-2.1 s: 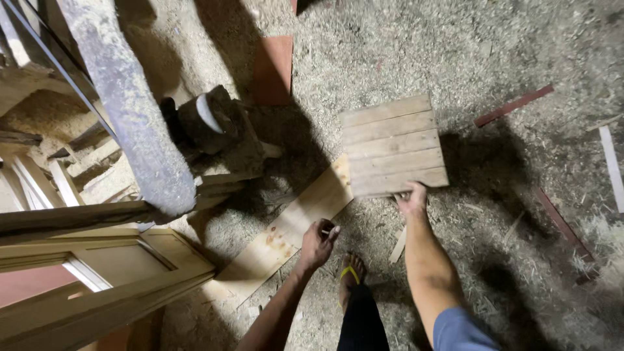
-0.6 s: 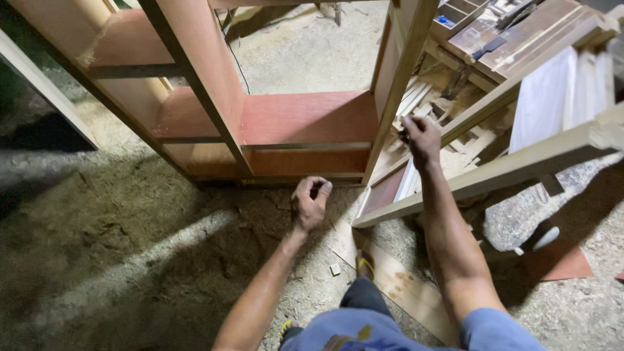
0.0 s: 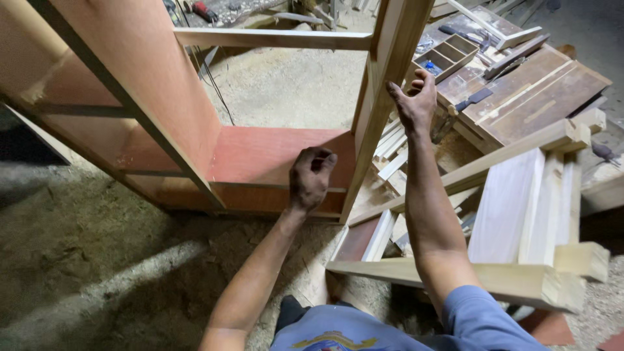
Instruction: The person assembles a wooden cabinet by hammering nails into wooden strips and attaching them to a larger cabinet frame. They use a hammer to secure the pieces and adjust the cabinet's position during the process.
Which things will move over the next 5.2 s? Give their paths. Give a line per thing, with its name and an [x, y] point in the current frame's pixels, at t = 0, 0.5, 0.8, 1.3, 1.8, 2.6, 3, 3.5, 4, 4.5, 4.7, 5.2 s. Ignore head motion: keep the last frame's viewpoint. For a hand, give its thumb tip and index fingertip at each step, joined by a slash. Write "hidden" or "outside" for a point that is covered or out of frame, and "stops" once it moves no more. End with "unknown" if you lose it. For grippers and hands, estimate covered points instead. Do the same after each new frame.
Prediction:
large plywood cabinet frame: [219, 112] [230, 76] [240, 69] [242, 78] [219, 107] [95, 207] [108, 259] [152, 267] [177, 263] [161, 275] [140, 291] [81, 310]
left hand: [333, 155]/[327, 155] [407, 63]/[384, 42] [434, 45]/[398, 10] [412, 63]/[389, 27] [354, 75]/[314, 27] [234, 175]/[138, 113] [219, 241]/[149, 171] [202, 256]/[176, 212] [202, 252]/[166, 202] [157, 298]/[83, 248] outside/[4, 317] outside
right hand: [387, 84]/[416, 73] [393, 65]/[407, 45] [390, 57]/[398, 50] [380, 69]/[388, 71] [317, 92]/[352, 68] [216, 180]/[253, 159] [191, 251]/[232, 233] [190, 281]/[248, 231] [315, 182]/[342, 159] [322, 162]/[339, 146] [301, 148]/[310, 138] [248, 145]/[247, 140]

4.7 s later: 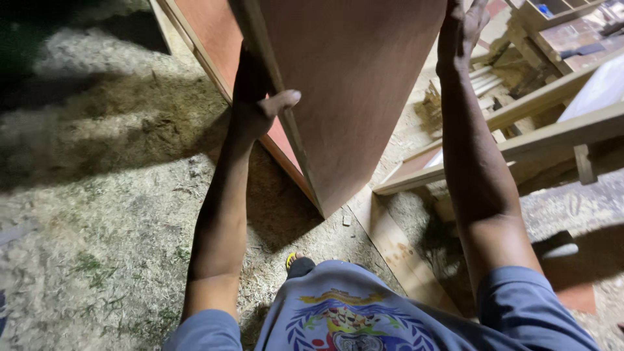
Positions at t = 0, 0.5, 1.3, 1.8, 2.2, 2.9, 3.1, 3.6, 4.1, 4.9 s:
large plywood cabinet frame: [312, 78] [283, 70] [230, 87] [174, 110] [178, 130] [142, 157] [156, 171] [169, 188] [161, 213] [189, 194]
left hand: [296, 100]/[268, 33] [246, 127]/[214, 94] [226, 135]/[172, 126] [331, 29]/outside [247, 40]/[222, 41] [168, 147]/[133, 185] [154, 196]/[131, 237] [100, 252]/[103, 282] [48, 335]/outside [149, 264]/[159, 283]
right hand: outside outside [346, 19]/[347, 5] [316, 62]/[308, 32] [270, 101]/[263, 85] [268, 142]/[281, 155] [260, 156]/[285, 170] [228, 166]/[244, 170] [193, 194]/[193, 185] [175, 245]/[176, 233]

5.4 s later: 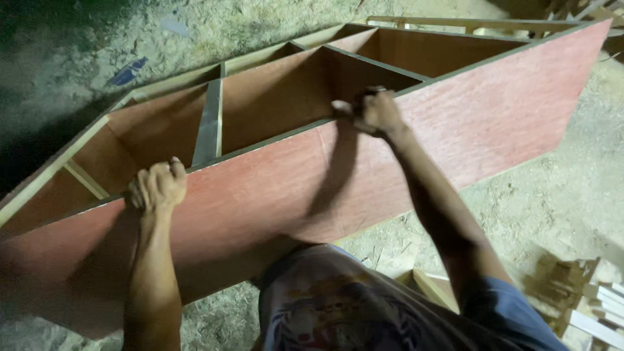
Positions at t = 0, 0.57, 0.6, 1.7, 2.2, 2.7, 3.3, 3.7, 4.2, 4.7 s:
large plywood cabinet frame: [297, 122] [279, 122] [283, 124] [352, 110] [420, 71] [447, 48] [438, 59] [411, 104] [385, 142] [390, 146]
left hand: [177, 161]/[172, 175] [271, 137]/[264, 150] [271, 137]/[267, 148] [311, 117]/[303, 132] [378, 69]/[366, 75] [410, 36]/[401, 42] [417, 82]/[399, 72] [376, 161]/[362, 151] [334, 214]/[331, 207] [336, 200]/[330, 193]
right hand: [341, 115]/[352, 102] [367, 115]/[371, 104] [366, 116]/[370, 104] [410, 104]/[410, 90] [476, 86]/[481, 69] [495, 76]/[506, 72] [491, 97]/[505, 106] [426, 173]/[437, 180] [375, 221]/[380, 224] [383, 216]/[388, 215]

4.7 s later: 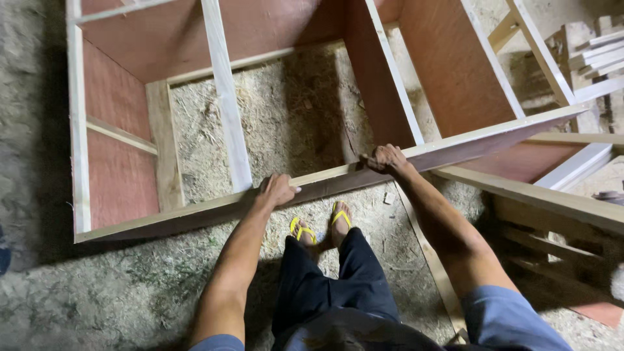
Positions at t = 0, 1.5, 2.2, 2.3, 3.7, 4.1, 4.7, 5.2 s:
large plywood cabinet frame: [302, 83] [293, 66] [276, 52] [276, 55] [258, 62] [248, 48] stops
left hand: [302, 187]/[290, 184] [286, 168]/[270, 153] [274, 153]/[266, 133] [275, 155]/[266, 137] [307, 188]/[300, 169] [374, 206]/[373, 186] [456, 204]/[455, 184] [527, 157]/[535, 135]
right hand: [358, 159]/[361, 152] [344, 124]/[348, 118] [326, 118]/[330, 118] [330, 118]/[331, 118] [343, 157]/[348, 155] [415, 192]/[420, 186] [499, 205]/[499, 198] [552, 177]/[554, 165]

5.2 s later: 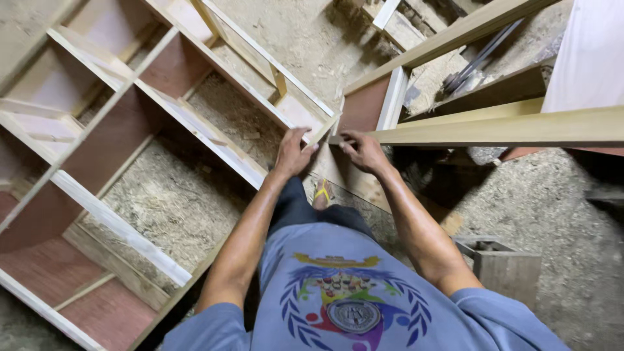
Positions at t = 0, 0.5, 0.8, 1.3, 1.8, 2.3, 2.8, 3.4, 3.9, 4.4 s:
left hand: [316, 145]/[310, 127] [334, 101]/[332, 85] [298, 49]/[298, 37] outside outside outside outside outside outside outside
right hand: [343, 146]/[342, 132] [356, 96]/[356, 89] [333, 40]/[335, 36] outside outside outside outside outside outside outside

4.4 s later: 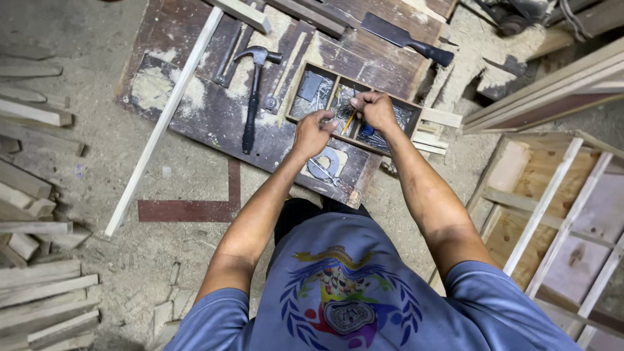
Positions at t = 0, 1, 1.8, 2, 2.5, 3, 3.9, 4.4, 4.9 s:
claw hammer with black handle: [254, 95] [254, 95] [254, 95] [254, 95] [271, 94] [275, 98] [438, 238] [504, 295] [559, 350]
T-shaped wooden strip: [172, 105] [172, 105] [172, 105] [172, 105] [179, 106] [206, 93] [432, 176] outside outside
small bunch of nails: [351, 103] [358, 102] [255, 118] [236, 117] hidden hidden hidden hidden hidden
left hand: [337, 123]/[332, 116] [354, 92]/[357, 97] [245, 106]/[249, 97] [223, 104]/[229, 97] [194, 100]/[190, 96] [215, 113]/[205, 109] [432, 182]/[413, 175] outside/[622, 283] outside
right hand: [348, 97]/[349, 101] [359, 100]/[355, 104] [259, 119]/[260, 112] [232, 118]/[240, 109] [258, 105]/[277, 90] [267, 97]/[277, 99] [417, 230]/[426, 241] [481, 276]/[495, 294] [542, 332]/[555, 347]

